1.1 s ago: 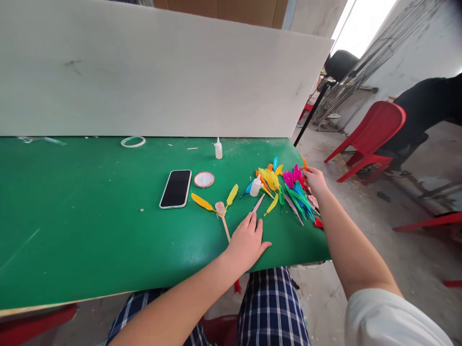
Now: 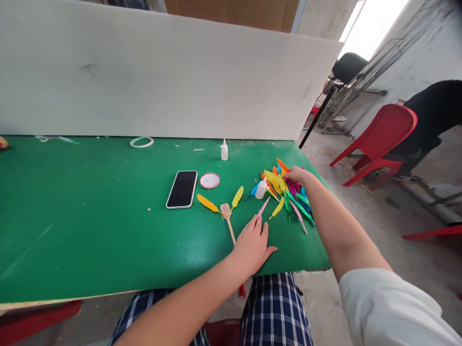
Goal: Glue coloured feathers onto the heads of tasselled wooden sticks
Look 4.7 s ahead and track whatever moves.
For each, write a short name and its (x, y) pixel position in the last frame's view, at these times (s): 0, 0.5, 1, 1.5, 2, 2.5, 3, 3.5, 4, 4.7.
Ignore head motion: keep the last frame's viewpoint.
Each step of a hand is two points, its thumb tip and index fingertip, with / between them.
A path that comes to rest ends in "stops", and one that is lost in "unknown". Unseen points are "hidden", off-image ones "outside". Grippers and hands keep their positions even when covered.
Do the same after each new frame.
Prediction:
small white glue bottle: (261, 189) (261, 189) (262, 178) (253, 173) stops
orange feather: (283, 165) (283, 166) (290, 162) (285, 166) (285, 166) (287, 165) (290, 164) (289, 170) (291, 164) (311, 167)
bunch of yellow and orange feathers: (274, 183) (274, 183) (274, 183) (274, 183) (274, 183) (274, 183) (274, 183) (274, 183) (280, 182) (286, 184)
left hand: (276, 249)/(267, 224) (271, 228)/(266, 211) (267, 179)/(263, 176) (257, 174)/(254, 169) (265, 192)/(263, 185) (267, 189)/(263, 184) (262, 187)/(263, 186) (268, 189)/(265, 190) (274, 177)/(272, 179) (289, 179)/(286, 180)

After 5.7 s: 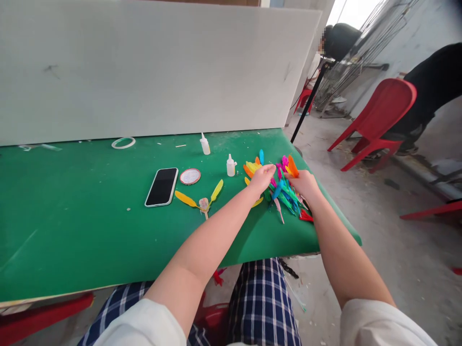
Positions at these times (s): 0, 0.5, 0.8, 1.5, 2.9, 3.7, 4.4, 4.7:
pink tweezers: (244, 195) (244, 193) (218, 172) (211, 171) (208, 175) stops
orange feather: (292, 166) (270, 188) (277, 187) (268, 173) (264, 158) (253, 160) hidden hidden
yellow-green feather: (258, 202) (258, 202) (258, 202) (258, 202) hidden (226, 201) (216, 198) (218, 194)
bunch of green and teal feathers: (286, 195) (283, 189) (285, 190) (273, 194) stops
left hand: (273, 167)/(273, 167) (247, 196)/(241, 201) (222, 174)/(217, 181) (213, 171)/(207, 174) (240, 199)/(243, 195) (241, 184)/(239, 178) (229, 176)/(231, 174) (232, 202)/(235, 203)
right hand: (285, 175)/(288, 180) (267, 197)/(277, 193) (276, 198)/(284, 195) (268, 183)/(275, 179) (265, 167)/(270, 166) (256, 166)/(260, 165) (255, 175)/(258, 168) (261, 175)/(263, 168)

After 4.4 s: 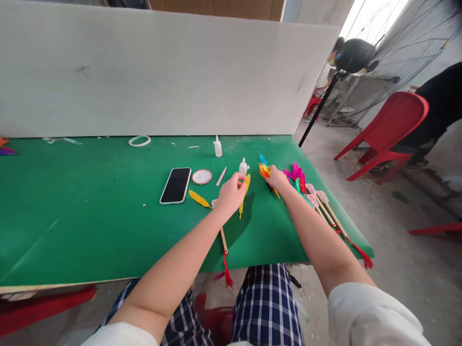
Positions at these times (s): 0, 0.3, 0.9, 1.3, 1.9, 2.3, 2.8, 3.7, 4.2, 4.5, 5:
bunch of yellow and orange feathers: (266, 175) (274, 175) (261, 190) stops
blue feather: (263, 160) (263, 160) (263, 160) (263, 160) (263, 160) (263, 160) (264, 166) (284, 190) (287, 187) stops
left hand: (244, 179)/(246, 177) (244, 204)/(247, 205) (251, 195)/(255, 193) (245, 190)/(249, 186) (259, 202)/(256, 188) (252, 200)/(253, 186) (261, 204)/(255, 189) (254, 197)/(255, 184) (254, 195)/(254, 182) (257, 196)/(255, 182) (259, 194)/(258, 187)
right hand: (266, 179)/(269, 173) (272, 180)/(275, 173) (262, 187)/(266, 179) (274, 179)/(276, 172) (268, 178)/(269, 172) (270, 175)/(266, 174) (277, 177)/(274, 174) (290, 194)/(292, 189) (263, 194)/(271, 194) (267, 197)/(269, 190) (263, 185)/(265, 190)

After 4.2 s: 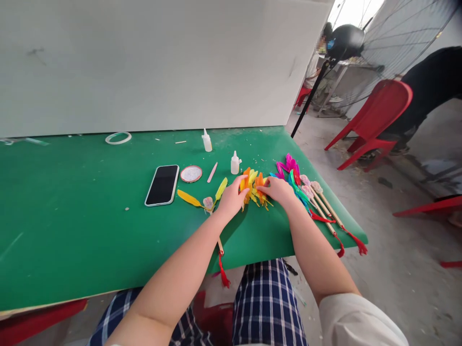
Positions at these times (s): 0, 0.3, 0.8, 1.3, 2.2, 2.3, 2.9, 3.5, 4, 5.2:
left hand: (247, 190)/(247, 177) (251, 191)/(248, 177) (253, 189)/(252, 182) (248, 182)/(248, 181) (244, 206)/(243, 202) (244, 205)/(244, 198) (246, 203)/(251, 193) (256, 201)/(256, 200) (255, 202)/(258, 200) (223, 177)/(222, 172)
right hand: (257, 188)/(265, 188) (262, 191)/(263, 184) (257, 179)/(259, 184) (250, 194)/(257, 199) (264, 184)/(273, 189) (260, 188)/(270, 189) (267, 185)/(270, 177) (262, 196)/(266, 197) (260, 195)/(265, 197) (262, 176)/(262, 175)

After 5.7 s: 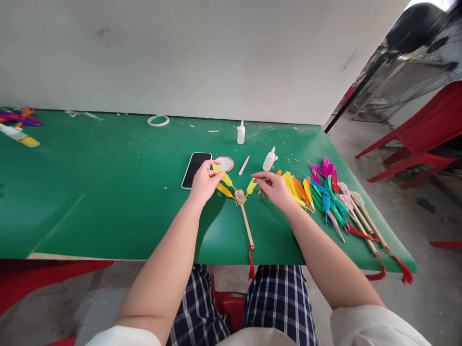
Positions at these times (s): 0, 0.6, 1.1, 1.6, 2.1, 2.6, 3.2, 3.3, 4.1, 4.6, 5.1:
yellow feather: (223, 176) (228, 182) (244, 167) (247, 166) (262, 154) (239, 174) (233, 184) (233, 185) (228, 189) stops
left hand: (225, 173)/(221, 165) (227, 178)/(229, 175) (292, 241)/(311, 225) (313, 279)/(305, 278) (272, 229)/(269, 226) (278, 263)/(290, 249) (227, 174)/(224, 168) (230, 178)/(228, 169) (226, 180)/(225, 173) stops
right hand: (259, 181)/(252, 178) (243, 197)/(243, 198) (248, 184)/(250, 192) (249, 182)/(251, 189) (262, 174)/(262, 177) (248, 190)/(246, 194) (243, 198)/(239, 199) (243, 198)/(239, 199) (256, 205)/(242, 204) (255, 205)/(242, 208) (250, 204)/(243, 209)

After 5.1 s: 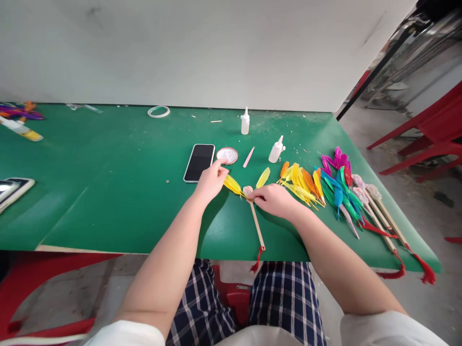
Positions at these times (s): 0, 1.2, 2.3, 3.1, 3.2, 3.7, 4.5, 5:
small white glue bottle: (276, 151) (276, 151) (278, 150) (282, 154) (281, 155) (278, 158) (274, 160) (271, 162)
yellow feather: (232, 184) (233, 177) (246, 197) stops
left hand: (227, 171)/(230, 162) (232, 170)/(232, 157) (251, 186)/(260, 183) (249, 185)/(257, 181) stops
right hand: (256, 198)/(248, 203) (247, 189)/(248, 192) (270, 152)/(276, 143) (271, 151)/(280, 151) (269, 152)/(279, 152) (265, 155)/(275, 156) (261, 158)/(269, 156) (261, 158)/(266, 156)

